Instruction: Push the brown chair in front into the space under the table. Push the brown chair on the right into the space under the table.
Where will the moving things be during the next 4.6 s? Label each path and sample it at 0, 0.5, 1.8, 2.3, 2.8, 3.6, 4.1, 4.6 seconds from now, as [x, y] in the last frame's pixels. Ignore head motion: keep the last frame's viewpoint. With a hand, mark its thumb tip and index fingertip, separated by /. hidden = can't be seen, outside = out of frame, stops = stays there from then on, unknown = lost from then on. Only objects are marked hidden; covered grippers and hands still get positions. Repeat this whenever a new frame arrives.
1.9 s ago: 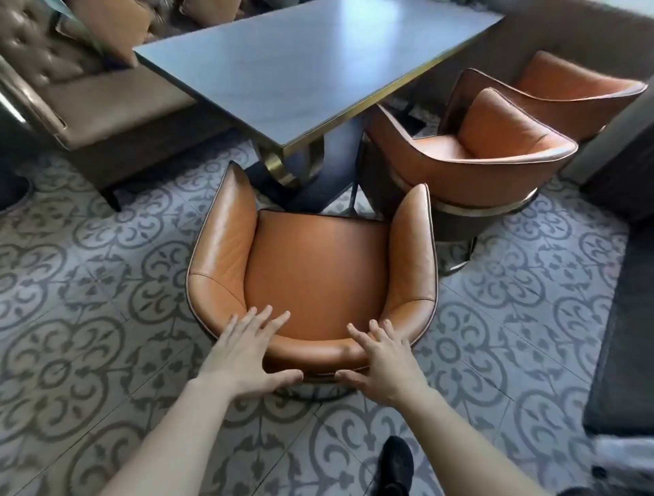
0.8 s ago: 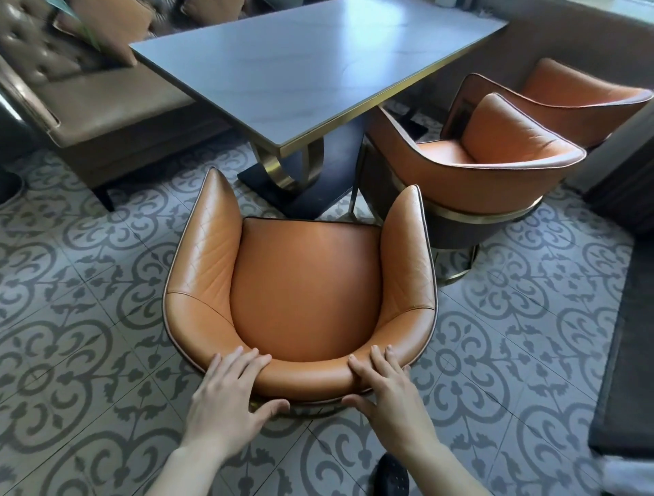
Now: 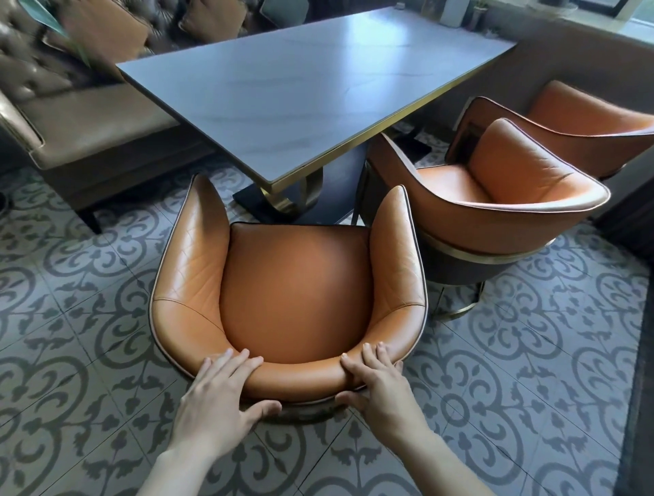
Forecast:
brown leather armchair: [293, 297] [296, 258] [293, 242] stops
brown leather armchair: [475, 199] [475, 199] [475, 199] [475, 199] [475, 199] [474, 199] [468, 204] [461, 199]
left hand: [284, 396]/[263, 347] [293, 318]/[270, 290] [477, 211]/[446, 192] [652, 168]/[614, 129] [610, 156]/[584, 125] [598, 200]/[560, 182] [584, 204]/[558, 191] [576, 193]/[545, 190]
right hand: [338, 390]/[342, 349] [339, 311]/[341, 282] [513, 225]/[514, 203] outside [632, 162]/[630, 141] [603, 202]/[585, 183] [595, 208]/[581, 190] [589, 191]/[569, 185]

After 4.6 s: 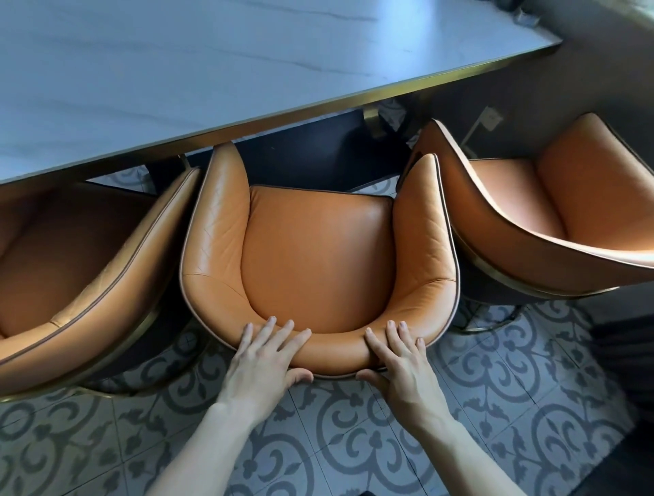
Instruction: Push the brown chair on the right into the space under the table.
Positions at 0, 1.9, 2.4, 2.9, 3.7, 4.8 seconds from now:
brown leather armchair: [319, 266] [308, 237] stops
left hand: [314, 369]/[307, 333] [455, 245]/[429, 230] outside outside outside outside/[639, 241]
right hand: [359, 367]/[367, 332] [497, 257]/[493, 247] outside outside outside outside

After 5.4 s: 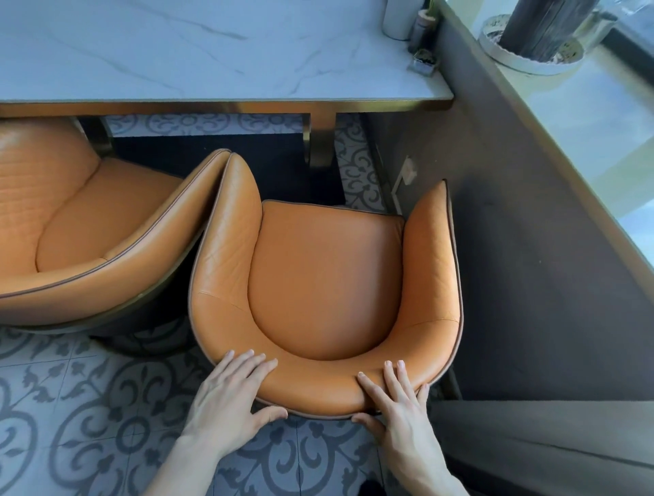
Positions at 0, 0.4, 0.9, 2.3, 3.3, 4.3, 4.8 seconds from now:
brown leather armchair: [326, 286] [341, 287] [351, 280] [346, 222] [342, 187] [333, 184] [333, 184]
left hand: [290, 412]/[276, 360] [347, 414]/[319, 373] [376, 394]/[353, 351] [362, 275]/[346, 252] [356, 216]/[340, 203] [347, 213]/[336, 201] [309, 185]/[303, 164]
right hand: [354, 411]/[359, 377] [412, 405]/[402, 361] [433, 380]/[425, 350] [412, 267]/[406, 246] [401, 210]/[395, 196] [383, 210]/[388, 190] [350, 187]/[372, 166]

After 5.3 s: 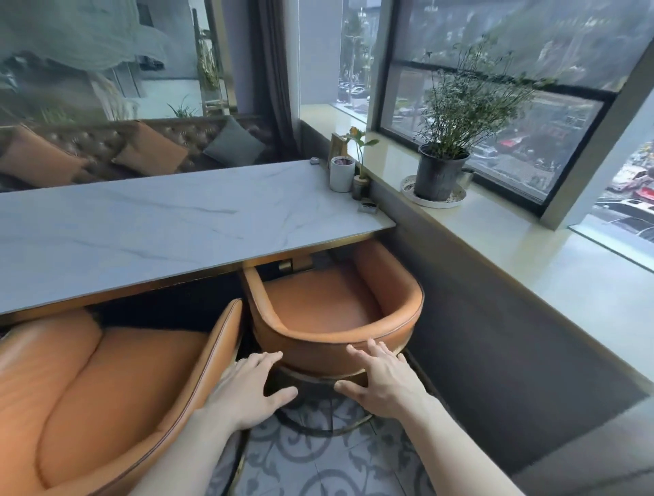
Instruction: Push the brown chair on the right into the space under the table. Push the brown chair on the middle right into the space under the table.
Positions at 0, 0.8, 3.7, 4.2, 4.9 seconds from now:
brown leather armchair: [107, 399] [107, 399] [149, 374] [147, 370] [144, 366]
left hand: [297, 386]/[282, 347] outside [59, 450]/[51, 422] [58, 438]/[59, 414] outside
right hand: [337, 381]/[351, 342] [17, 493]/[89, 423] [135, 417]/[143, 388] [128, 402]/[148, 384] [4, 457]/[48, 406]

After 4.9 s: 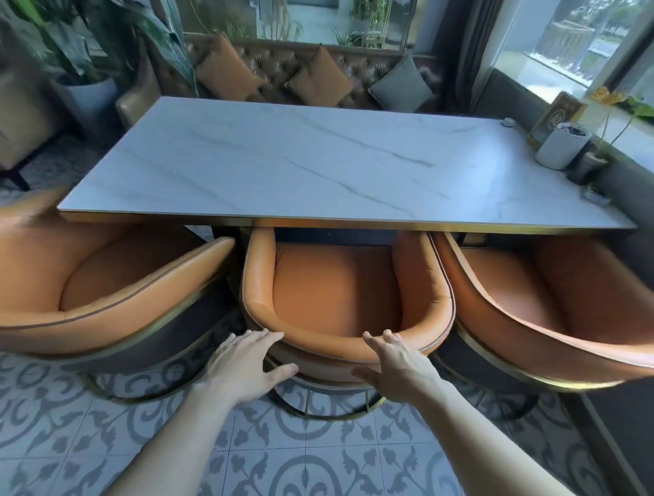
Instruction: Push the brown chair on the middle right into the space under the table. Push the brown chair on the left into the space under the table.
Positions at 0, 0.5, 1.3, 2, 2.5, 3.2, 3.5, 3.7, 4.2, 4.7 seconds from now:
brown leather armchair: [107, 286] [107, 286] [107, 286] [107, 286] [112, 284] [109, 296] [113, 309] [123, 317] [132, 322] [133, 323]
left hand: [299, 364]/[283, 326] [63, 337]/[72, 290] outside outside outside outside outside outside outside outside
right hand: [353, 367]/[365, 328] [133, 338]/[173, 294] outside outside outside outside outside outside/[3, 384] outside/[18, 368] [24, 412]/[31, 366]

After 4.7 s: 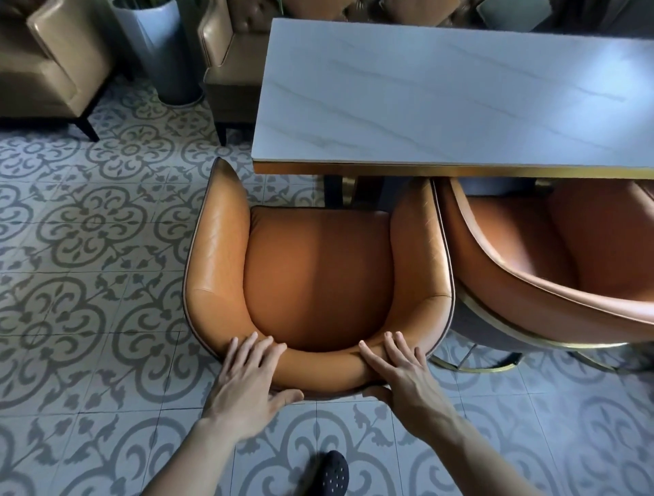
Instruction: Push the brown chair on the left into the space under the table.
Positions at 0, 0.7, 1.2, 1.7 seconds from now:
brown leather armchair: [318, 284] [318, 268] [323, 272] [320, 267]
left hand: [303, 389]/[283, 343] [327, 359]/[305, 324] [328, 362]/[309, 328] [317, 352]/[301, 316]
right hand: [367, 387]/[361, 339] [384, 351]/[376, 308] [386, 366]/[379, 312] [374, 355]/[370, 309]

